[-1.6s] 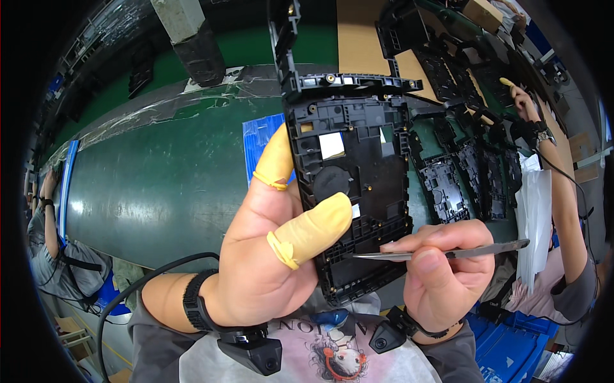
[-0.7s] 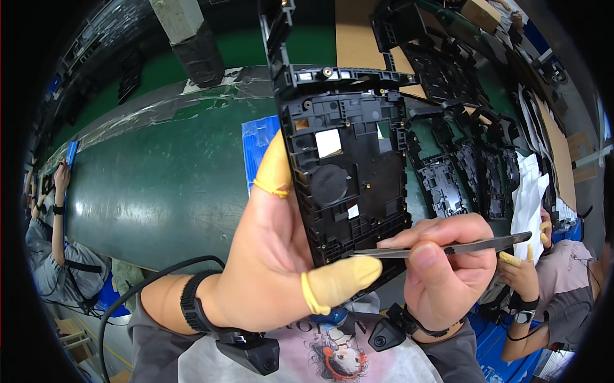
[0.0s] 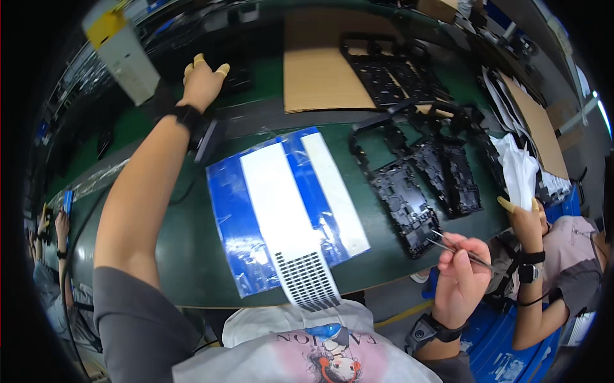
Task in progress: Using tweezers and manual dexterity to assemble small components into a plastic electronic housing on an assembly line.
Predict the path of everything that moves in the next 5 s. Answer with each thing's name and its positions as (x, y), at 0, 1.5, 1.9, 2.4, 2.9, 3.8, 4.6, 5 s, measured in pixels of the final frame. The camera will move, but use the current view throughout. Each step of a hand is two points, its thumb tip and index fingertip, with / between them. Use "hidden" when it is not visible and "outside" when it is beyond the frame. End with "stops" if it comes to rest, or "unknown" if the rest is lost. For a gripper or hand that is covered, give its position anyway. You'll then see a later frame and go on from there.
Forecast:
metal tweezers: (460, 251) (354, 240) (348, 247) (358, 253) (311, 258) (347, 249) (367, 256) (308, 258)
black plastic housing: (228, 77) hidden hidden hidden hidden hidden (123, 117) (123, 117)
black plastic housing: (399, 191) (222, 213) (219, 214) (229, 216) (235, 225) (187, 210) (215, 224) (242, 237)
left hand: (242, 64)/(232, 58) (193, 236)/(201, 196) (193, 226)/(197, 191) (218, 226)/(222, 189) (225, 236)/(238, 192) (184, 249)/(172, 190) (194, 222)/(206, 192) (219, 232)/(248, 200)
right hand: (463, 252)/(467, 241) (330, 251)/(334, 239) (325, 254)/(329, 247) (342, 252)/(347, 242) (297, 263)/(303, 248) (330, 252)/(336, 240) (344, 255)/(353, 244) (294, 261)/(299, 245)

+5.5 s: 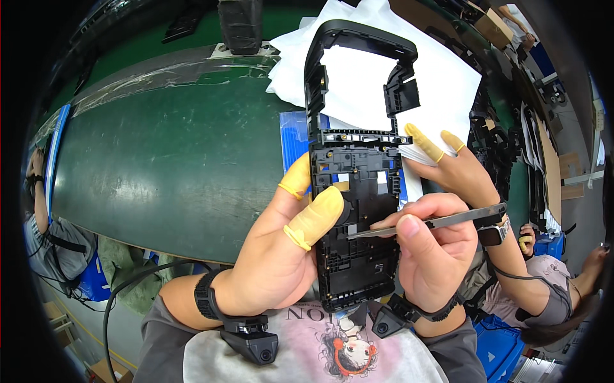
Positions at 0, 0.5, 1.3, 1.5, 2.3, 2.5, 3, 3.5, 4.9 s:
metal tweezers: (428, 224) (430, 223) (429, 223) (430, 224) (511, 250) (515, 270) (501, 264) (501, 222) (532, 97)
black plastic housing: (360, 195) (359, 194) hidden hidden (343, 51) (373, 63) (346, 30) (342, 24) outside
stack of white foam sheets: (384, 79) (384, 79) (384, 79) (384, 79) (384, 79) (384, 79) (392, 65) (375, 64) (335, 7)
right hand: (408, 224)/(416, 208) (407, 219)/(414, 207) (407, 220)/(415, 205) (406, 222)/(413, 208) (513, 247)/(511, 233) (520, 267)/(518, 258) (509, 262)/(506, 254) (506, 213)/(495, 208) (525, 106)/(514, 116)

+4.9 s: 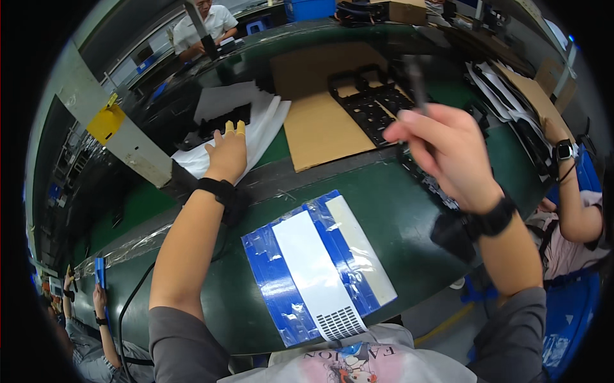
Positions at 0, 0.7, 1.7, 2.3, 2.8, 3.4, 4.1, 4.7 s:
metal tweezers: (418, 96) (505, 255) (501, 231) (376, 291) (378, 288) (344, 312) (339, 312) (377, 293)
black plastic housing: (366, 113) (366, 113) (263, 182) (232, 308) (235, 301) (261, 312) (241, 313) (222, 312)
stack of white foam sheets: (240, 129) (221, 128) (187, 173) stops
left hand: (243, 154)/(238, 128) (255, 134)/(255, 127) (225, 166)/(239, 151) (197, 317)/(196, 281) (208, 297)/(212, 268) (258, 298)/(270, 262) unknown
right hand: (414, 116)/(409, 138) (535, 233)/(510, 236) (503, 228)/(491, 224) (356, 300)/(359, 295) (363, 294)/(365, 287) (337, 318)/(341, 303) (326, 317)/(328, 304) (363, 297)/(368, 289)

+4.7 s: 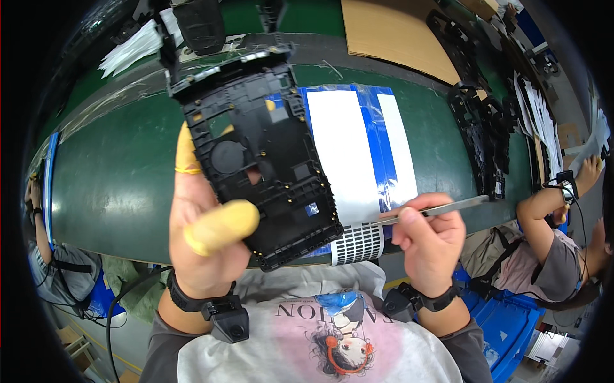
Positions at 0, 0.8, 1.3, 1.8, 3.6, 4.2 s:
metal tweezers: (427, 212) (422, 210) (418, 198) (416, 197) (505, 221) (496, 183)
black plastic housing: (261, 153) (280, 158) (338, 174) hidden outside outside
left hand: (240, 203)/(215, 110) (230, 158)/(249, 106) (296, 174)/(313, 127) unknown
right hand: (409, 212)/(416, 204) (412, 210)/(415, 202) (399, 196)/(407, 181) (395, 194)/(403, 178) (502, 214)/(503, 211) (487, 191)/(509, 181)

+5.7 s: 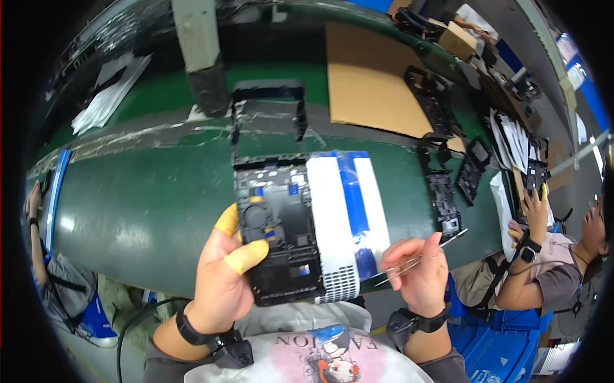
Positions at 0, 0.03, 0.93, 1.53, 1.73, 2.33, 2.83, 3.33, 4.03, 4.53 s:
metal tweezers: (420, 258) (418, 258) (397, 245) (421, 251) (391, 261) (379, 265) (397, 267) (378, 271) (376, 256) (375, 255)
black plastic housing: (276, 213) (275, 213) (276, 206) (302, 213) (308, 216) (311, 218) (304, 219) (305, 220) (306, 219) hidden
left hand: (266, 246)/(259, 196) (265, 245)/(258, 197) (252, 217)/(252, 183) (278, 222)/(289, 194) (283, 224)/(290, 197) (286, 224)/(300, 198) (280, 220)/(299, 197) (275, 217)/(301, 196) (278, 224)/(302, 199) unknown
right hand: (434, 234)/(390, 262) (429, 236)/(389, 260) (376, 247)/(379, 240) (411, 249)/(415, 239) (383, 269)/(389, 249) (366, 270)/(376, 251) (384, 267)/(395, 251) (361, 276)/(366, 262) (356, 259)/(364, 246) (353, 258)/(360, 246)

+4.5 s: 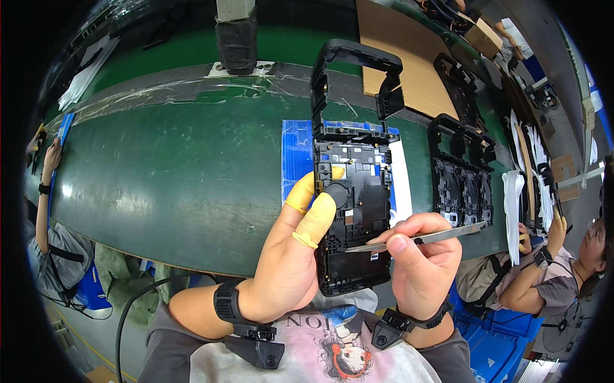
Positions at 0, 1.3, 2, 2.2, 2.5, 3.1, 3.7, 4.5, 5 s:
metal tweezers: (416, 239) (400, 238) (443, 228) (460, 238) (453, 228) (427, 231) (425, 230) (485, 246) (494, 273)
black plastic housing: hidden (295, 179) (319, 168) (350, 176) (380, 187) (361, 192) (359, 191) (349, 118) (353, 35)
right hand: (393, 239)/(402, 228) (376, 237)/(378, 230) (426, 229)/(429, 218) (445, 238)/(447, 221) (435, 224)/(443, 209) (409, 224)/(417, 209) (400, 225)/(411, 209) (484, 242)/(487, 231) (495, 267)/(497, 261)

